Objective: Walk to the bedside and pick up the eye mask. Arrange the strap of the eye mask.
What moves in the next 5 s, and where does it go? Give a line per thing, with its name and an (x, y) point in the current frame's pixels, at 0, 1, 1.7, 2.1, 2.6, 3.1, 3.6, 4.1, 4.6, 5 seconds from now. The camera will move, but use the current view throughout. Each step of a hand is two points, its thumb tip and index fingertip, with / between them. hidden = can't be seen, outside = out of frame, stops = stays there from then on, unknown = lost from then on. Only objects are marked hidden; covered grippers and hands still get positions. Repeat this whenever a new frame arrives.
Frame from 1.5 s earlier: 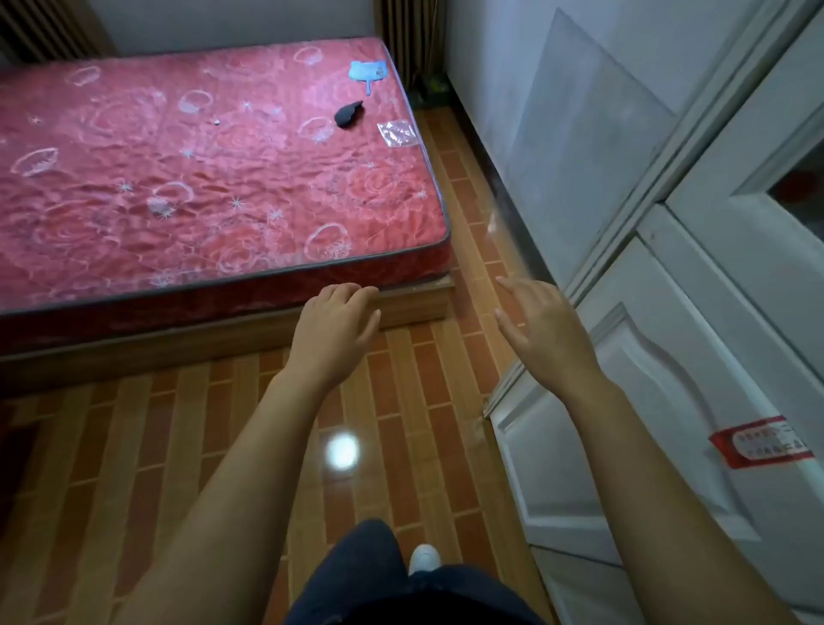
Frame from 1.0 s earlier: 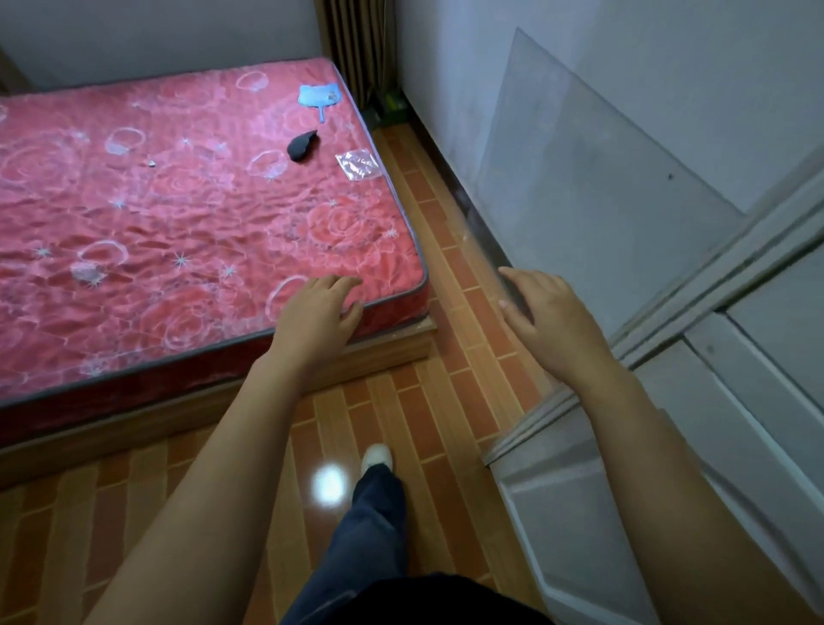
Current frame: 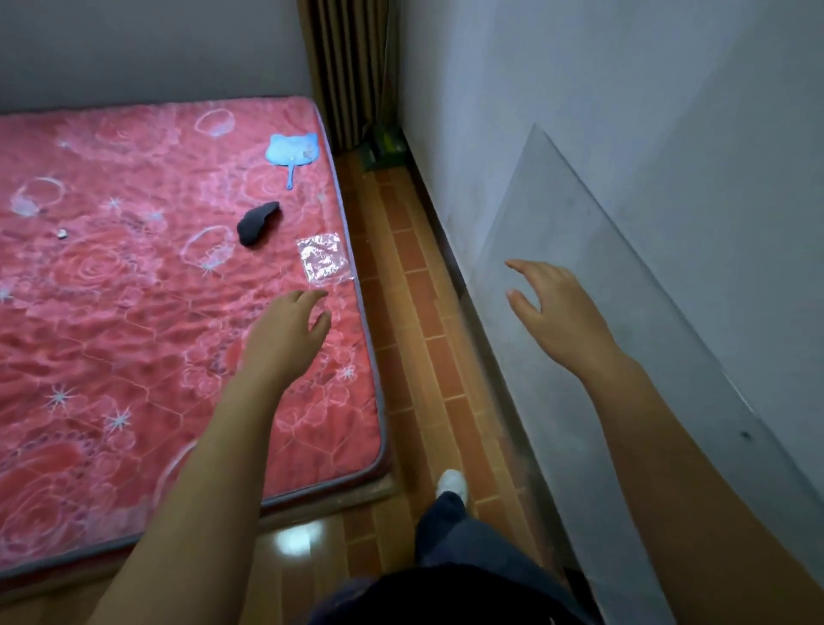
black eye mask: (257, 223) (257, 223) (257, 223) (257, 223) (257, 223) (258, 223) (251, 194) (223, 105) (211, 68) (204, 67)
left hand: (328, 309)/(324, 287) (315, 143)/(303, 132) (249, 137)/(226, 127) (248, 202)/(229, 201) (264, 258)/(234, 262) (265, 263)/(236, 266) (249, 243)/(239, 256) (207, 109)/(213, 116) (191, 63)/(188, 66) (183, 54)/(180, 60)
right hand: (510, 287)/(509, 261) (402, 100)/(393, 85) (298, 85)/(283, 74) (288, 159)/(274, 154) (276, 208)/(279, 211) (269, 217)/(269, 217) (263, 187)/(262, 185) (236, 89)/(232, 93) (236, 51)/(228, 39) (227, 52)/(209, 34)

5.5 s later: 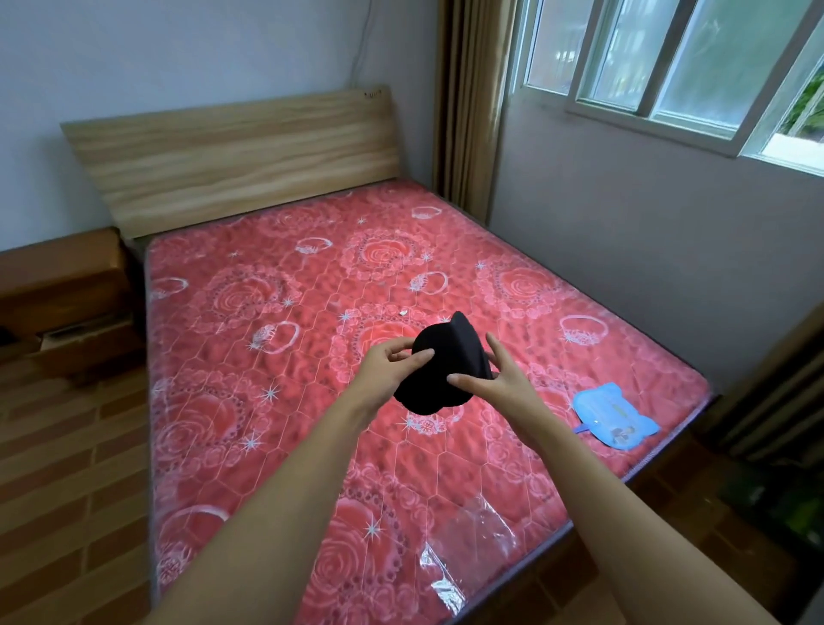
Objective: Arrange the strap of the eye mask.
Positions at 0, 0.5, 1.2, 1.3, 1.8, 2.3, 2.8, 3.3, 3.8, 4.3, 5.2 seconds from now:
black eye mask: (443, 365) (474, 351) (520, 344) (521, 344) (511, 348) (520, 355) (479, 359) (445, 356) (409, 356) (322, 400) outside
left hand: (433, 348)/(438, 345) (445, 370)/(440, 346) (445, 361)/(453, 367) (433, 353)/(440, 355) (404, 341)/(411, 344) (409, 333)/(406, 350) (424, 368)/(429, 356) (334, 350)/(342, 345) (251, 375)/(260, 369) (236, 454)/(245, 427) outside
right hand: (447, 375)/(473, 327) (482, 363)/(480, 356) (529, 353)/(523, 353) (531, 354)/(525, 354) (524, 355)/(521, 358) (529, 363)/(524, 366) (492, 361)/(489, 364) (461, 362)/(460, 364) (425, 360)/(425, 364) (340, 405)/(337, 407) outside

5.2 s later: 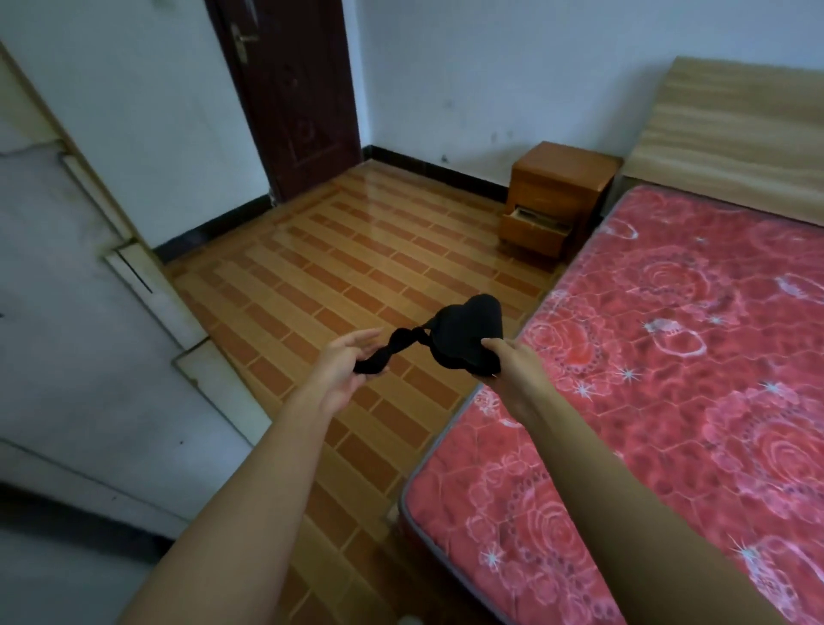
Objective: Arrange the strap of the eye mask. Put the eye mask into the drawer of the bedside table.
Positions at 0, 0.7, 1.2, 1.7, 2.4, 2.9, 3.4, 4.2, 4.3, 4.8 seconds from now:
black eye mask: (463, 335) (422, 309) (394, 243) (415, 224) (503, 154) (535, 126) (551, 118) (548, 187) (544, 197) (540, 219)
left hand: (366, 359)/(384, 337) (354, 325)/(365, 309) (345, 246)/(358, 236) (376, 223)/(389, 212) (463, 158)/(474, 151) (503, 125)/(512, 121) (524, 116)/(535, 112) (529, 183)/(537, 181) (526, 193)/(534, 191) (528, 211)/(534, 212)
right hand: (481, 340)/(472, 343) (433, 306)/(436, 314) (397, 240)/(399, 249) (418, 225)/(420, 232) (508, 153)/(507, 156) (541, 125)/(543, 129) (556, 121)/(558, 122) (554, 187)/(555, 191) (550, 197)/(550, 202) (545, 221)/(546, 224)

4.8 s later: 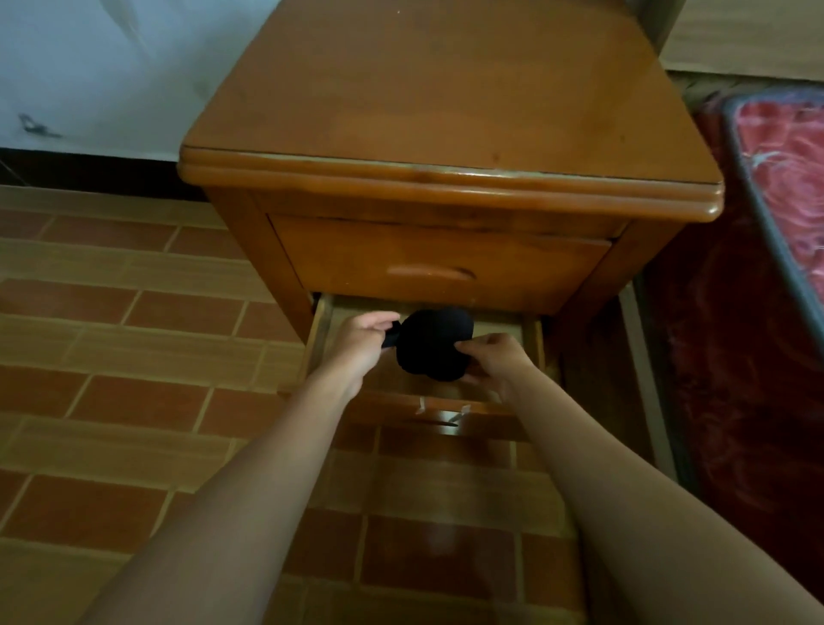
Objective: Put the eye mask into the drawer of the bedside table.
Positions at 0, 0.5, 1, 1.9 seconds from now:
left hand: (375, 332)/(398, 315) (317, 248)/(301, 203) (337, 230)/(328, 148) (342, 252)/(332, 154)
right hand: (455, 346)/(460, 346) (450, 348)/(463, 342) (453, 352)/(468, 341) (479, 399)/(472, 368)

